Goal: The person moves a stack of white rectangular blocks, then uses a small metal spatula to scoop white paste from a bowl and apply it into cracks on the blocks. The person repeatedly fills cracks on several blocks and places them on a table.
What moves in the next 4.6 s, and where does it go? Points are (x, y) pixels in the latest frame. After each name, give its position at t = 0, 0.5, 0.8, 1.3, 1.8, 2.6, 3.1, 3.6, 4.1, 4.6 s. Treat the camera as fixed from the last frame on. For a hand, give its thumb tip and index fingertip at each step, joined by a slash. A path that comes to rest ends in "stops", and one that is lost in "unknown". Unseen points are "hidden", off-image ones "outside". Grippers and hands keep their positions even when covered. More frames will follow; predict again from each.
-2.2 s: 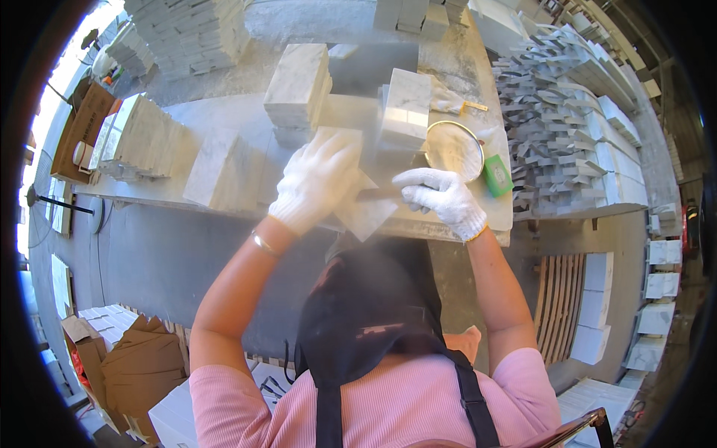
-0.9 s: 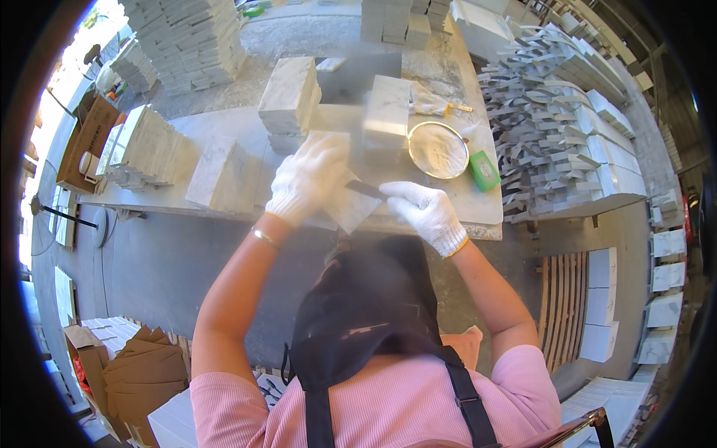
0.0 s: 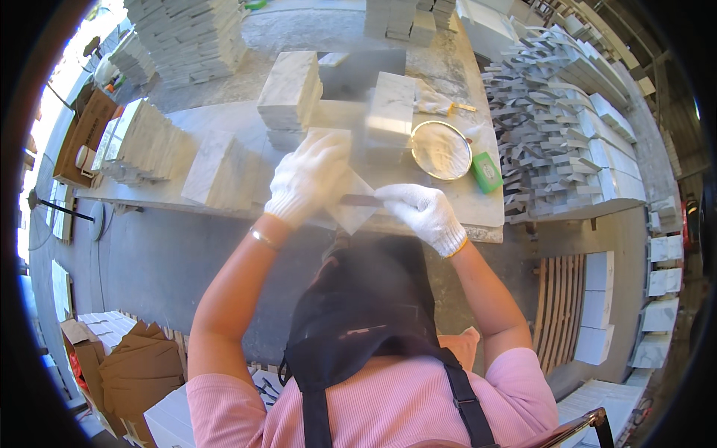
white rectangular marble tile: (345, 202) (346, 202) (345, 202) (339, 201) (335, 206) stops
left hand: (342, 165)/(345, 150) (343, 166)/(346, 151) (341, 165)/(345, 151) (337, 168)/(339, 152) (328, 174)/(335, 158) stops
right hand: (390, 202)/(382, 190) (390, 200)/(383, 189) (385, 210)/(379, 196) (382, 191)/(370, 179) (374, 207)/(355, 200) (373, 207)/(357, 202) (372, 207)/(357, 201) (381, 216)/(376, 203) (387, 228)/(391, 210) (387, 231)/(387, 215)

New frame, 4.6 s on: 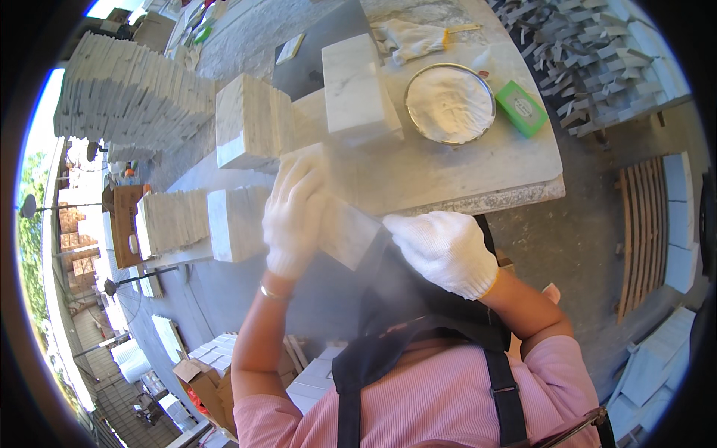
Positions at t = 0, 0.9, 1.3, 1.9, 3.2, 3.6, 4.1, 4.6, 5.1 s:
small flat metal spatula: (375, 221) (386, 227) (379, 214) (413, 180) (520, 178) (483, 152) (417, 162) (431, 185) (428, 171)
white rectangular marble tile: (337, 228) (337, 222) (337, 224) (336, 215) (422, 164) (419, 161) (427, 169) (417, 175) (428, 179)
left hand: (321, 195)/(317, 176) (321, 191)/(317, 174) (322, 191)/(318, 175) (335, 207)/(313, 172) (431, 176)/(436, 150) (424, 171)/(428, 151) (429, 177)/(424, 150) (431, 180)/(428, 163) (432, 185)/(427, 162)
right hand: (404, 239)/(395, 223) (404, 234)/(402, 217) (404, 230)/(398, 216) (429, 204)/(427, 183) (530, 195)/(528, 183) (512, 167)/(505, 144) (449, 153)/(431, 141) (452, 172)/(436, 164) (460, 173)/(445, 159)

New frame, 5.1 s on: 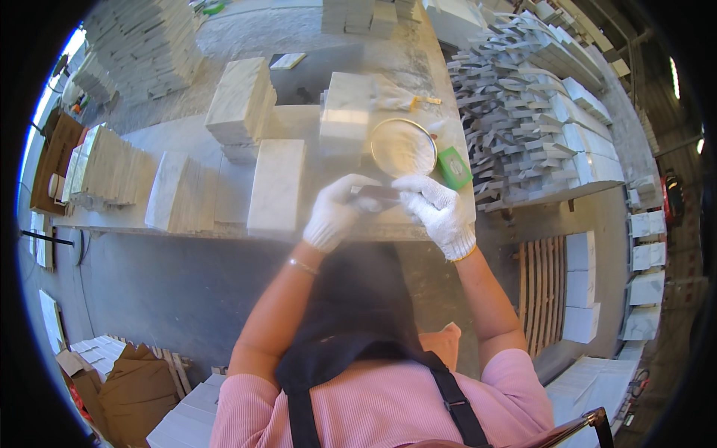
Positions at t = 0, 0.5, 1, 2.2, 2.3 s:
small flat metal spatula: (380, 193) (384, 194) (375, 200) (432, 177) (435, 178)
white rectangular marble tile: (374, 202) (375, 200) (373, 194) (382, 187) (386, 185)
right hand: (405, 199)/(395, 187) (409, 191)/(398, 180) (400, 207)/(392, 195) (443, 197)/(445, 175) (446, 198)/(449, 176)

